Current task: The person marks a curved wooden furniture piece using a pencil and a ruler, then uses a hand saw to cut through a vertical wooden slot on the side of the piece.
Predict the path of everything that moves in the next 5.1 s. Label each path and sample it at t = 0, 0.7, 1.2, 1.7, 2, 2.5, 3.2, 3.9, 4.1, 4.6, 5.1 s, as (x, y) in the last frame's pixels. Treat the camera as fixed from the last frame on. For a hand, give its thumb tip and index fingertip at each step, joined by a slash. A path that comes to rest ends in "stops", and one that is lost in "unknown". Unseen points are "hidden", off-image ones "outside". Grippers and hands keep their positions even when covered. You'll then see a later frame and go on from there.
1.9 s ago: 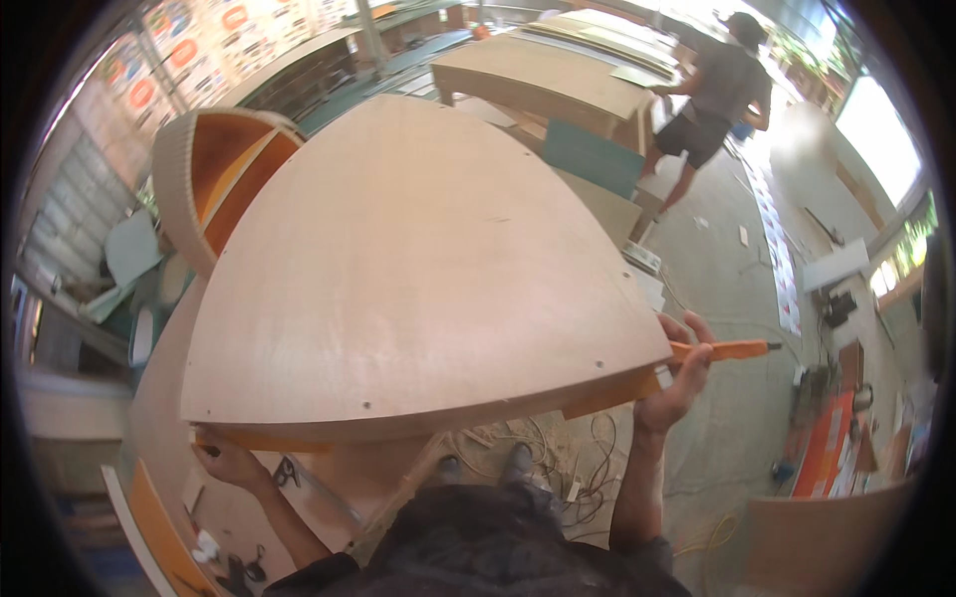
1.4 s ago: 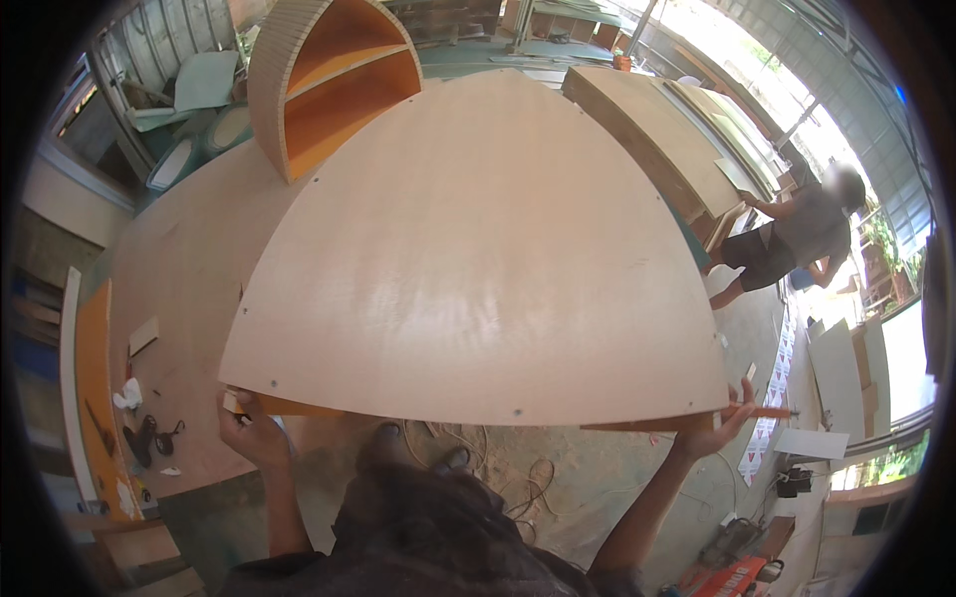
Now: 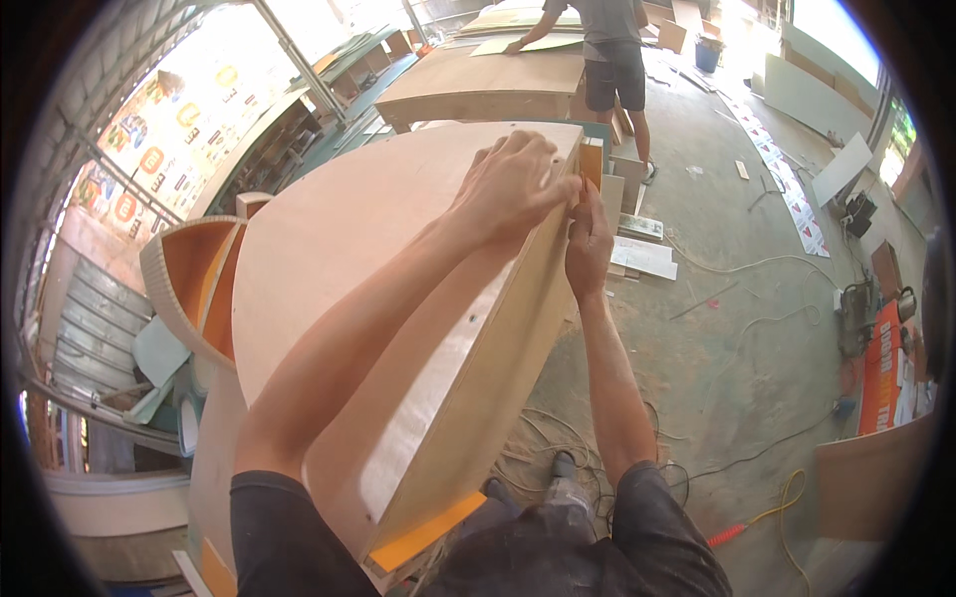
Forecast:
curved plywood cabinet: (418, 313) (477, 264) (480, 259) (491, 260) (495, 266) (513, 288) (527, 283) hidden hidden hidden hidden
orange utility knife: (575, 201) (566, 172) (567, 172) (567, 171) (568, 242) (576, 296) (568, 347) (573, 333) (556, 276) (558, 281) (559, 291)
left hand: (569, 178)/(551, 156) (562, 139)/(546, 126) (562, 138)/(542, 129) (556, 161)/(544, 124) (551, 164)/(541, 128) (553, 156)/(537, 131) (558, 159)/(542, 130) unknown
right hand: (585, 205)/(588, 179) (571, 190)/(574, 165) (567, 194)/(576, 165) (568, 195)/(578, 164) (569, 260)/(577, 238) (574, 302)/(576, 288) (566, 346)/(565, 340) (573, 331)/(579, 318) (563, 295)/(569, 276) (557, 297)/(564, 279) (560, 308)/(562, 289)

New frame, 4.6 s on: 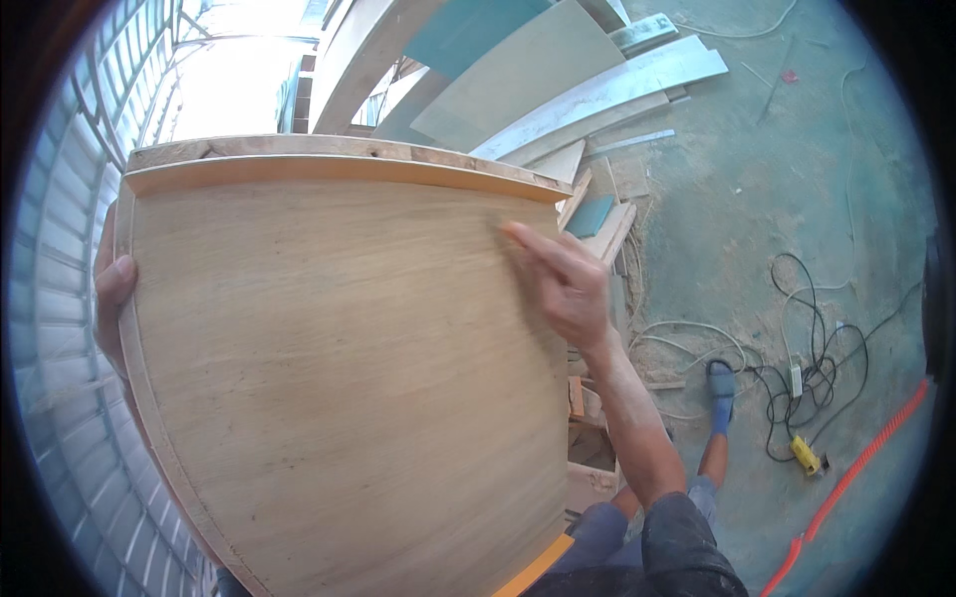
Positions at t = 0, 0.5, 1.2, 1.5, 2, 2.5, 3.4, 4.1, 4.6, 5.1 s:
curved plywood cabinet: hidden hidden (339, 369) (327, 380) (305, 384) (312, 417) (290, 418) (260, 428) (259, 423) (285, 429)
orange utility knife: (511, 231) (535, 235) (427, 229) (611, 231) (463, 198) (271, 177) (554, 219) (208, 172) (234, 164) (512, 202)
right hand: (531, 253)/(515, 222) (557, 258)/(536, 230) (466, 256)/(435, 223) (619, 241)/(613, 218) (480, 216)/(457, 188) (337, 223)/(289, 173) (565, 237)/(549, 205) (259, 187)/(196, 165) (275, 185)/(234, 154) (516, 215)/(493, 174)

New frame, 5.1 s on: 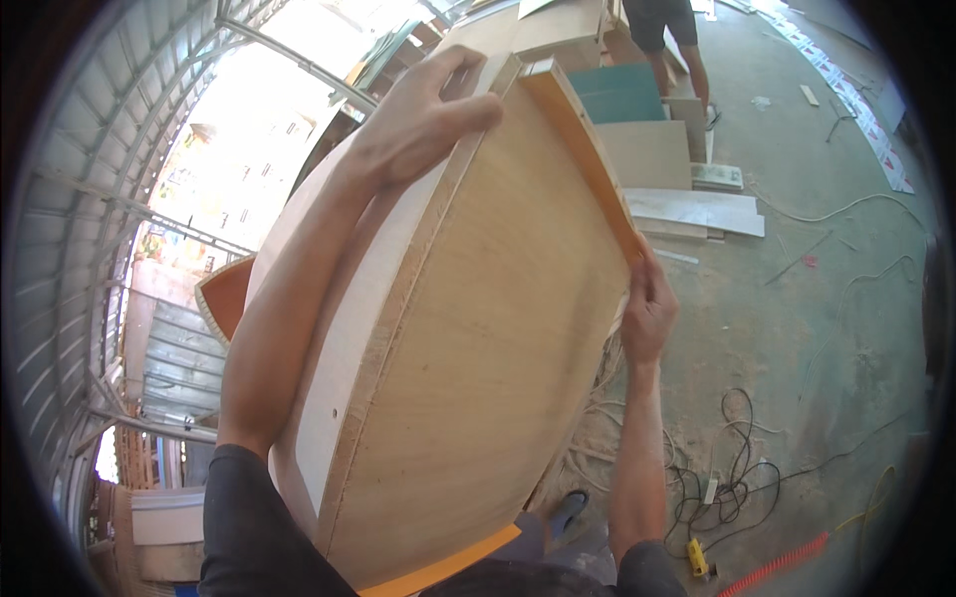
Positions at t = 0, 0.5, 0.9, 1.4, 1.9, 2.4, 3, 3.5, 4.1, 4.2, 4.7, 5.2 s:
curved plywood cabinet: (441, 313) (430, 294) (432, 294) (426, 309) (416, 305) (416, 302) (430, 312) (412, 299) (421, 301) (407, 310) (405, 315) (392, 316)
orange utility knife: (639, 257) (549, 111) (552, 115) (611, 192) (552, 113) (554, 118) (606, 202) (553, 118) (661, 356) (653, 362) (624, 114) (653, 123)
left hand: (496, 115)/(489, 72) (508, 110)/(498, 66) (513, 110)/(496, 63) (508, 106)/(499, 66) (512, 108)/(498, 67) (513, 112)/(497, 70) (505, 112)/(498, 72) (516, 110)/(499, 69) (532, 103)/(516, 64) (505, 118)/(492, 82) (524, 98)/(502, 74) (543, 55)/(515, 76)
right hand: (638, 265)/(638, 235) (562, 141)/(558, 108) (567, 151)/(566, 110) (614, 212)/(615, 178) (565, 141)/(560, 106) (574, 162)/(566, 116) (609, 223)/(610, 197) (562, 137)/(560, 105) (660, 337)/(664, 330) (652, 360)/(656, 354) (633, 121)/(626, 108) (633, 89)/(594, 95)

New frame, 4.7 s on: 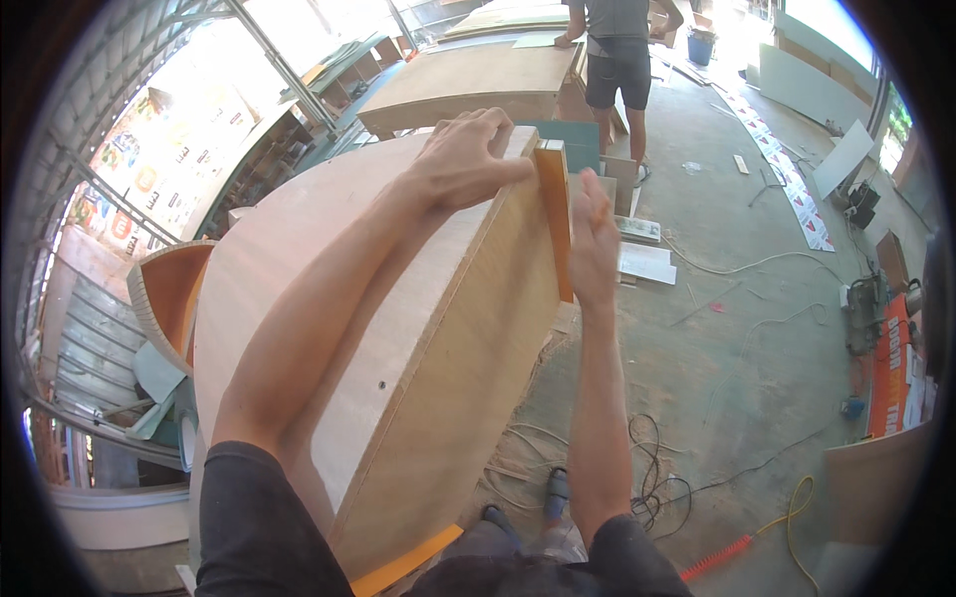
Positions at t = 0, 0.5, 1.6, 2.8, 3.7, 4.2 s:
curved plywood cabinet: (388, 321) (375, 321) (411, 343) (416, 356) (411, 353) (422, 338)
orange utility knife: (583, 187) (602, 197) (593, 287) (578, 314) (582, 292) hidden
left hand: (519, 165)/(498, 137) (542, 137)/(508, 140) (565, 166)/(515, 129) (569, 165)/(555, 155) (563, 157)/(557, 138) (552, 138)/(548, 137)
right hand: (590, 194)/(583, 180) (595, 171)/(563, 168) (582, 280)/(571, 275) (564, 303)/(570, 292) (564, 288)/(573, 277) (566, 278)/(571, 265)

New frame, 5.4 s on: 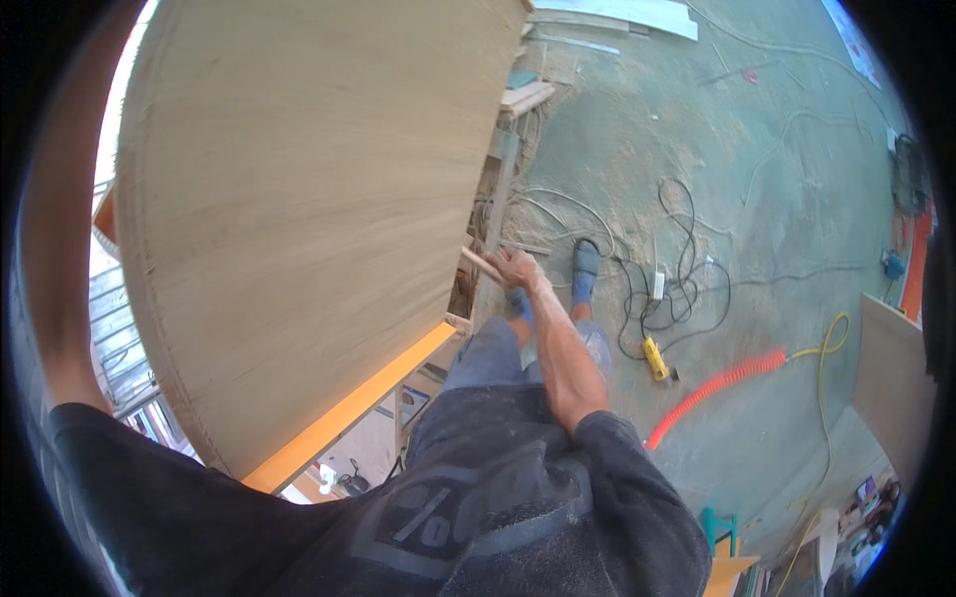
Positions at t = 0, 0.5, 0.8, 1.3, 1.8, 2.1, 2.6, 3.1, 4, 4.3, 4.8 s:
curved plywood cabinet: hidden (227, 382) (165, 476) (176, 380) (153, 381) (194, 274) (217, 244) (213, 308) (313, 291) (352, 292) (254, 301)
orange utility knife: (485, 264) (666, 305) (595, 346) (398, 443) (305, 399) (269, 442) (279, 446) (295, 433) (424, 332) (480, 302) (303, 407)
right hand: (494, 255)/(505, 253) (654, 306)/(658, 323) (594, 337)/(593, 340) (382, 444)/(375, 411) (320, 407)/(286, 386) (308, 428)/(254, 441) (308, 432)/(263, 448) (336, 411)/(279, 443) (455, 322)/(417, 335) (496, 289)/(470, 302) (338, 397)/(293, 405)

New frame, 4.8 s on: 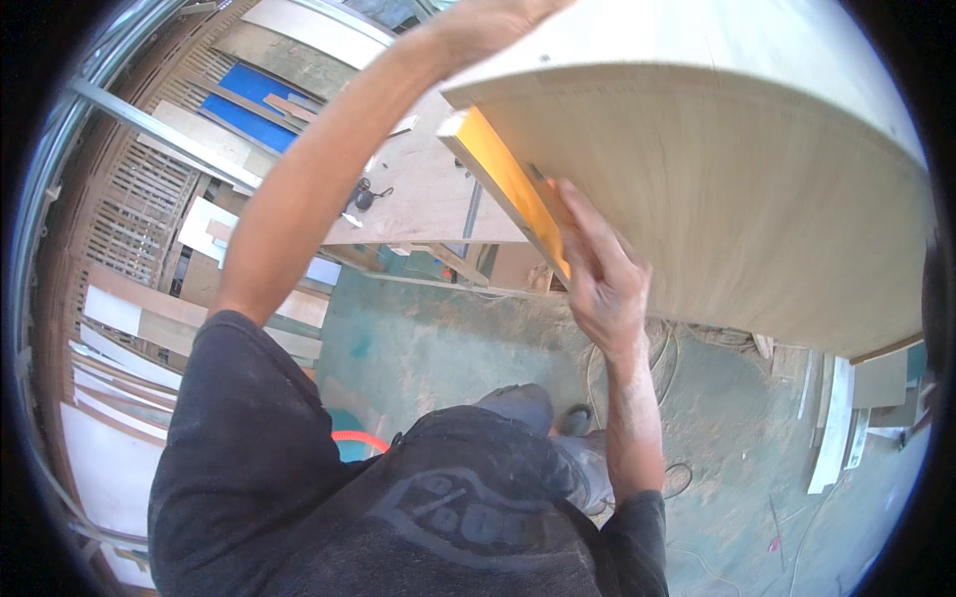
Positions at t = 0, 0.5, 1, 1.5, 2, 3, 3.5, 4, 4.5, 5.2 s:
curved plywood cabinet: (702, 164) (672, 168) (707, 177) (683, 180) hidden hidden hidden hidden (697, 299) (644, 239)
orange utility knife: (553, 190) (579, 258) (613, 305) (565, 193) (598, 305) (604, 307) (605, 338) (589, 302) (593, 290) (591, 377)
right hand: (567, 230)/(562, 181) (592, 287)/(581, 249) (621, 326)/(620, 295) (592, 256)/(582, 196) (604, 330)/(596, 298) (605, 339)/(607, 311) (618, 358)/(607, 327) (598, 325)/(591, 297) (598, 316)/(597, 284) (594, 386)/(585, 363)

